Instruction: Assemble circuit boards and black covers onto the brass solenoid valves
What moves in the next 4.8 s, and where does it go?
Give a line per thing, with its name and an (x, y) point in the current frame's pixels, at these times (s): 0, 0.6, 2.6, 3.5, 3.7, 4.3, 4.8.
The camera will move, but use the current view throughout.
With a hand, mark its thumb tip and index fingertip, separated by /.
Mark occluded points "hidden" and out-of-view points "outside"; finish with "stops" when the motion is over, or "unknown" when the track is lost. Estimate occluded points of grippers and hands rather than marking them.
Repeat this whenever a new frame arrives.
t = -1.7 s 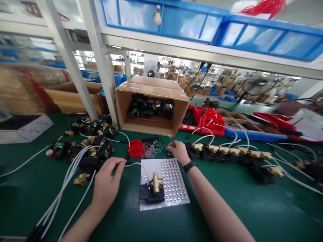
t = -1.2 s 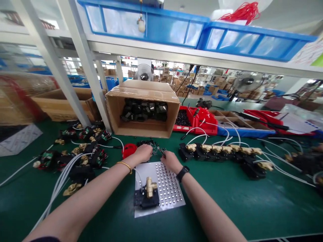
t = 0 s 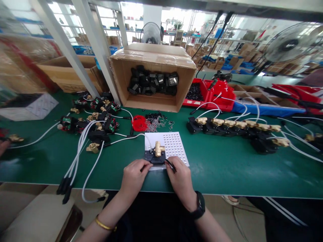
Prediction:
brass valve with black housing and white cable: (156, 154) (156, 152) (243, 141) stops
brass valve with circuit board housing and white cable: hidden hidden (136, 157) (139, 166) (143, 164) stops
black metal tweezers: (170, 165) (168, 157) (158, 152) (163, 170) (164, 158) (163, 149) (136, 146)
left hand: (150, 165)/(150, 167) (130, 133)/(134, 136) (135, 166)/(136, 150) (142, 181)/(135, 151) (142, 177)/(135, 163) (142, 178)/(134, 154) (141, 176)/(136, 159)
right hand: (170, 164)/(166, 165) (163, 167)/(166, 146) (150, 154)/(147, 155) (150, 172)/(149, 168) (155, 162)/(153, 150) (152, 152)/(148, 148) (139, 153)/(142, 153)

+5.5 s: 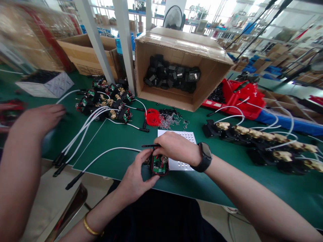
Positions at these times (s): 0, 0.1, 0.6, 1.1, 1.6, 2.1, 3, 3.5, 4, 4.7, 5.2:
brass valve with circuit board housing and white cable: (158, 163) (158, 162) (159, 163) (159, 160) (159, 160) (158, 160) (159, 161) (159, 161) (159, 160) (174, 180) (173, 180)
black metal tweezers: (150, 146) (149, 147) (170, 145) (171, 149) (172, 154) (174, 161) (177, 163) (176, 166) (190, 166) (206, 166) (206, 167)
left hand: (156, 175)/(150, 150) (156, 174)/(150, 150) (154, 172)/(156, 153) (152, 146)/(155, 147) (158, 150)/(157, 149) (154, 164)/(152, 143) (158, 171)/(154, 145) (155, 172)/(156, 148) (164, 175)/(157, 147) (180, 190)/(187, 166) (180, 189)/(185, 164)
right hand: (154, 152)/(160, 151) (155, 150)/(159, 150) (166, 152)/(164, 153) (165, 151)/(162, 160) (165, 155)/(161, 157) (164, 165)/(160, 162) (163, 174)/(159, 165) (164, 173)/(158, 161) unknown

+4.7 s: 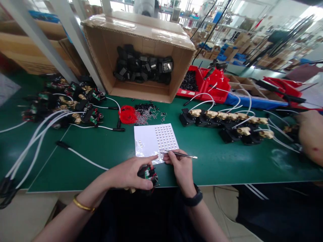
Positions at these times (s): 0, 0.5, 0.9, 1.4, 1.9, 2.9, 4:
brass valve with circuit board housing and white cable: (146, 176) (146, 177) (143, 172) (132, 157) (133, 156) (130, 154) (131, 153)
black metal tweezers: (181, 155) (181, 155) (180, 156) (165, 154) (158, 155) (157, 156) (156, 153)
left hand: (152, 186)/(160, 159) (153, 184)/(159, 157) (142, 184)/(151, 159) (140, 167)/(127, 145) (141, 167)/(128, 145) (138, 166)/(121, 145) (136, 165)/(123, 149)
right hand: (169, 150)/(169, 153) (168, 152)/(168, 155) (168, 153)/(170, 154) (162, 152)/(163, 153) (149, 154)/(151, 154) (146, 155)/(148, 154) (145, 151)/(148, 152)

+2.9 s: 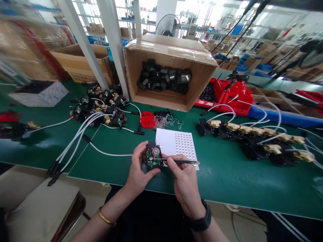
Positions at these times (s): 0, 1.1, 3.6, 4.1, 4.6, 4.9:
brass valve with circuit board housing and white cable: (152, 157) (153, 156) hidden (150, 152) (151, 150) (166, 156)
black plastic cover: hidden hidden hidden (212, 156) (215, 148) (190, 157)

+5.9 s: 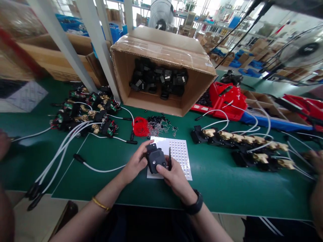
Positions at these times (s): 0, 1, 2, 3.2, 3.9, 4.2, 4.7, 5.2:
brass valve with circuit board housing and white cable: (156, 160) (159, 165) (160, 164) (163, 169) stops
black plastic cover: (157, 161) (158, 169) (161, 169) (164, 173) (165, 175) stops
black metal tweezers: (170, 159) (172, 184) (191, 128) (177, 162) (173, 128) (191, 142) (182, 177) (180, 188)
left hand: (155, 162)/(156, 145) (165, 132)/(168, 134) (173, 133)/(173, 133) (155, 161)/(161, 164) (165, 132)/(164, 131) (168, 129)/(166, 128) (148, 156)/(147, 155) (156, 185)/(158, 185)
right hand: (157, 166)/(157, 158) (175, 171)/(169, 164) (186, 135)/(183, 134) (176, 162)/(169, 160) (176, 133)/(173, 132) (184, 146)/(181, 146) (178, 177)/(176, 179) (178, 183)/(176, 184)

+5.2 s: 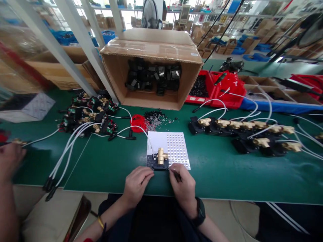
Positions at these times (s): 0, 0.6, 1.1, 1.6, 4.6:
brass valve with circuit board housing and white cable: (158, 160) (159, 158) (160, 157) (159, 156) (257, 149)
black metal tweezers: (176, 175) (169, 172) (171, 174) (164, 160) (205, 165)
left hand: (151, 173)/(154, 173) (152, 167)/(152, 168) (154, 165)/(151, 167) (144, 130)/(147, 130) (118, 149)/(113, 134)
right hand: (173, 171)/(171, 172) (173, 172)/(168, 174) (172, 172)/(166, 173) (161, 170)/(165, 153) (203, 169)/(200, 163)

